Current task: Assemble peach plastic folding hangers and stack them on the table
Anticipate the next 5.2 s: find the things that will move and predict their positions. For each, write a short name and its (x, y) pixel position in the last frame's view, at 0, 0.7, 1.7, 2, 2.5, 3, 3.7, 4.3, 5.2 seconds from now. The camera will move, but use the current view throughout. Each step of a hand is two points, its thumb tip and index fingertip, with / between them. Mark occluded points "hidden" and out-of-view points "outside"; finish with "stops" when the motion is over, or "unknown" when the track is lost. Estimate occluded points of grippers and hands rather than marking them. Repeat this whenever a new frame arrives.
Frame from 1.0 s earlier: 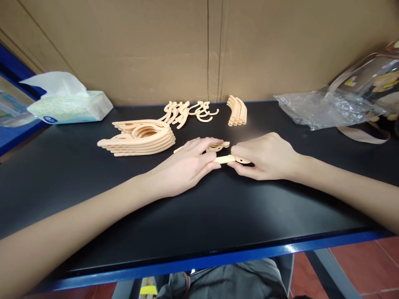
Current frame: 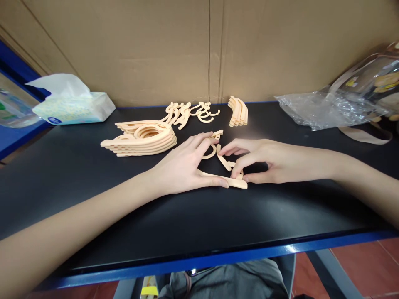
peach plastic folding hanger: (219, 164) (212, 166) (218, 158) (220, 157) (222, 156) (219, 157) (221, 158) (221, 160) (135, 125)
left hand: (228, 186)/(223, 142) (228, 199)/(223, 137) (226, 177)/(224, 139) (220, 163)/(224, 150) (220, 165)/(227, 152) (204, 153)/(218, 141) (225, 179)/(221, 132) (226, 178)/(226, 129) (134, 137)/(136, 97)
right hand: (245, 180)/(239, 189) (234, 208)/(238, 197) (245, 154)/(238, 160) (251, 148)/(243, 157) (247, 145)/(234, 149) (241, 147)/(228, 146) (232, 140)/(224, 123) (239, 128)/(230, 131) (230, 151)/(223, 146)

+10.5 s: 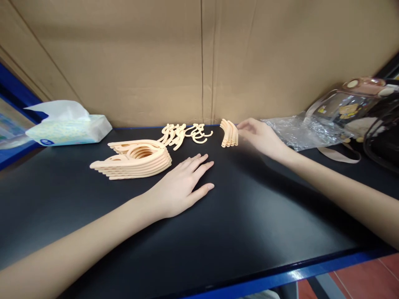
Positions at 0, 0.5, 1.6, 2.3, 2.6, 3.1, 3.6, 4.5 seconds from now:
pair of peach curved hanger arms: (234, 133) (235, 133) (235, 133) (243, 131) (239, 129) (239, 125) (245, 142) (212, 170)
right hand: (238, 133)/(237, 130) (223, 123)/(237, 122) (232, 127)/(237, 123) (238, 125)/(243, 124) (234, 124)/(239, 120) (237, 122)/(240, 114) (235, 137)/(230, 132) (221, 172)/(217, 167)

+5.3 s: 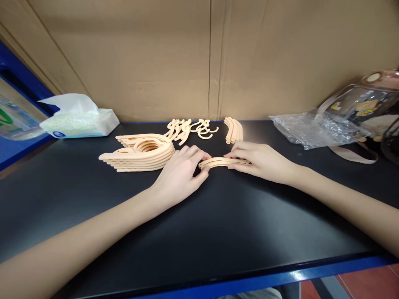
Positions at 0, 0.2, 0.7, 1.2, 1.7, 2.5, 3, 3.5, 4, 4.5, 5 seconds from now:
pair of peach curved hanger arms: (223, 162) (223, 162) (223, 162) (224, 161) (225, 162) (222, 189) (223, 196) stops
peach plastic hanger hook: (204, 132) (204, 132) (204, 132) (204, 132) (210, 137) (221, 145) (218, 152) (225, 158) (228, 162) stops
left hand: (208, 167)/(210, 164) (207, 167)/(211, 164) (208, 166)/(211, 163) (209, 152)/(202, 148) (206, 137)/(208, 143) (220, 147)/(214, 150) (224, 170)/(220, 172) (218, 165)/(223, 165) (217, 169)/(208, 175) (214, 160)/(205, 162) (196, 143)/(190, 129)
right hand: (230, 166)/(225, 161) (230, 166)/(225, 161) (230, 167)/(227, 162) (231, 167)/(227, 161) (233, 167)/(228, 162) (231, 201)/(231, 187) (229, 171)/(228, 173) (234, 161)/(241, 165) (242, 165)/(243, 166) (241, 167)/(241, 167) (241, 173)/(241, 171)

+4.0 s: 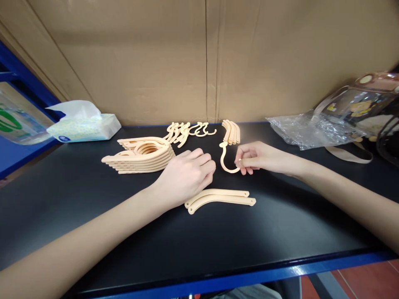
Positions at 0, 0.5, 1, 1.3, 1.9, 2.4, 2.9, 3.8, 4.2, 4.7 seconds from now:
peach plastic hanger hook: (224, 163) (225, 164) (225, 165) (226, 164) (231, 165) (231, 165) (232, 165) (235, 170) stops
peach hanger center connector: (185, 135) (185, 135) (184, 138) (184, 140) (185, 134) (187, 134) (215, 142) (212, 160) (207, 162) (206, 164)
left hand: (212, 170)/(205, 176) (210, 161)/(202, 164) (194, 145)/(188, 132) (189, 141)/(186, 137) (184, 137)/(182, 132) (186, 138)/(184, 128) (208, 147)/(205, 133) (204, 165)/(203, 171) (201, 173)/(197, 174) (196, 173)/(201, 170)
right hand: (237, 166)/(239, 166) (237, 168)/(237, 168) (236, 174)/(237, 171) (237, 173)/(239, 172) (241, 176)/(245, 175) (242, 176)/(246, 175) (242, 177)/(246, 176) (228, 173)/(229, 164) (220, 160)/(219, 159) (218, 165)/(216, 161)

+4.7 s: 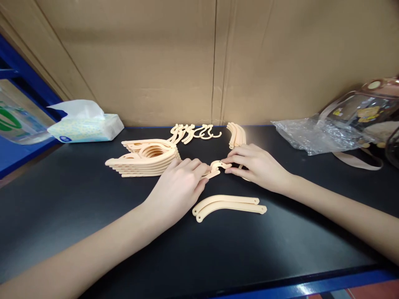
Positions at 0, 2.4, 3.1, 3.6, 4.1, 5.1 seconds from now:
peach hanger center connector: (215, 169) (221, 168) (222, 164) (223, 163) (221, 168) (221, 168)
left hand: (204, 178)/(209, 175) (190, 222)/(200, 205) (212, 176)/(223, 168) (214, 177)/(224, 166) (229, 211)/(232, 191) (234, 215)/(227, 204)
right hand: (227, 170)/(224, 165) (236, 166)/(228, 167) (237, 163)/(229, 164) (250, 151)/(242, 151) (249, 159)/(239, 159) (250, 163)/(249, 167)

